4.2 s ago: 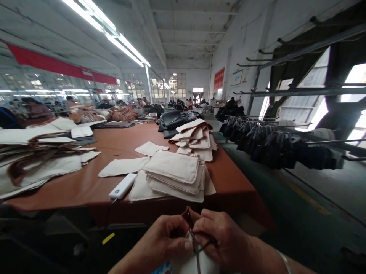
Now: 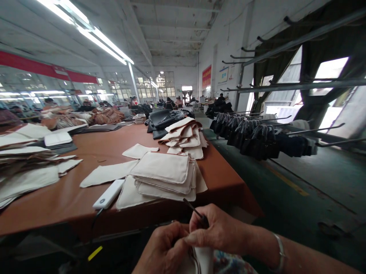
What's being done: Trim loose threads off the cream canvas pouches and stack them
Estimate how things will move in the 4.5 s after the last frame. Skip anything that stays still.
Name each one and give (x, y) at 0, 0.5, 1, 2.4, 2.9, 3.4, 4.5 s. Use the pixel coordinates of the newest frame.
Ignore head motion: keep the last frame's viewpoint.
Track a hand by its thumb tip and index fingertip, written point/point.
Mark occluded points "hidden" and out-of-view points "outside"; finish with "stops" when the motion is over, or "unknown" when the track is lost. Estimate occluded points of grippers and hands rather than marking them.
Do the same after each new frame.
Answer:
cream canvas pouch with brown trim: (196, 260) (184, 259) (193, 265) hidden hidden (173, 232) (185, 251)
black thread snips: (196, 212) (202, 227) hidden (228, 176) (216, 182) (205, 189) (200, 218)
left hand: (193, 237)/(191, 252) (180, 218)/(183, 242) (196, 242)/(188, 261) unknown
right hand: (189, 242)/(193, 236) (193, 242)/(196, 246) (200, 260)/(194, 259) (215, 196)/(217, 201) unknown

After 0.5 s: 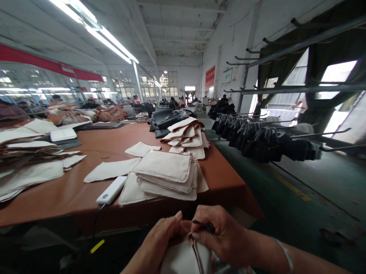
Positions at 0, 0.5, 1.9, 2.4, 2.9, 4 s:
cream canvas pouch with brown trim: (186, 255) (195, 261) hidden hidden (176, 228) (187, 247)
black thread snips: (204, 225) hidden (231, 176) (220, 182) (208, 188) (203, 216)
left hand: (184, 215)/(186, 239) (199, 239)/(191, 257) unknown
right hand: (196, 238)/(199, 243) (203, 256)/(196, 255) (218, 195)/(220, 200) unknown

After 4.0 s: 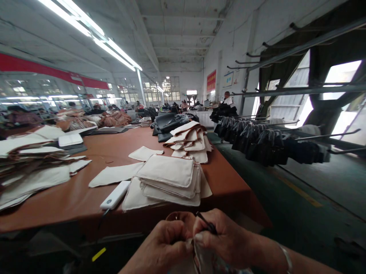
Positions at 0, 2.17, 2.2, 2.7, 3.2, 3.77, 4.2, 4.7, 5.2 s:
cream canvas pouch with brown trim: (192, 255) (198, 254) (198, 254) (195, 253) (200, 255) (200, 261) (197, 263) (201, 270) (209, 267)
black thread snips: (206, 223) (212, 247) (212, 251) (202, 265) (207, 211) (202, 221) (215, 250) (213, 239) (211, 230)
right hand: (200, 243)/(200, 245) (206, 255)/(204, 261) (205, 258)/(203, 261) (200, 264)/(199, 255) (208, 242)/(205, 244) (203, 259)/(200, 248) (211, 257)/(208, 263) outside/(208, 270) (211, 254)/(216, 258)

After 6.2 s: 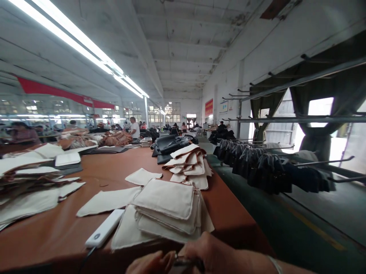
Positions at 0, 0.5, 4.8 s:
cream canvas pouch with brown trim: (174, 265) (182, 144) (189, 157)
black thread snips: (189, 263) (202, 152) (210, 250)
cream canvas pouch with brown trim: (165, 198) (165, 198) outside
right hand: outside (196, 152)/(197, 153) outside

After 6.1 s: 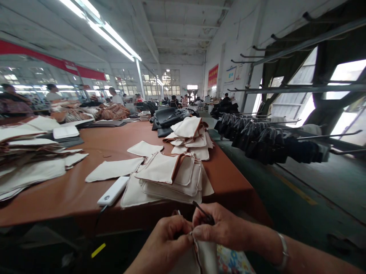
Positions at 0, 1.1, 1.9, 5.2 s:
black thread snips: (204, 213) (223, 253) (222, 220) hidden
cream canvas pouch with brown trim: (197, 255) (200, 265) (198, 267) hidden
left hand: (198, 236)/(193, 248) (204, 246)/(188, 262) (188, 231)/(188, 266) unknown
right hand: (195, 238)/(198, 234) (210, 256)/(205, 252) (209, 253)/(211, 259) unknown

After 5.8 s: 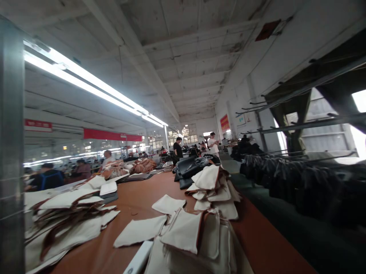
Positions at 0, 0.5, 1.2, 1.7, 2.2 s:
right hand: (215, 252)/(212, 244) outside outside outside outside

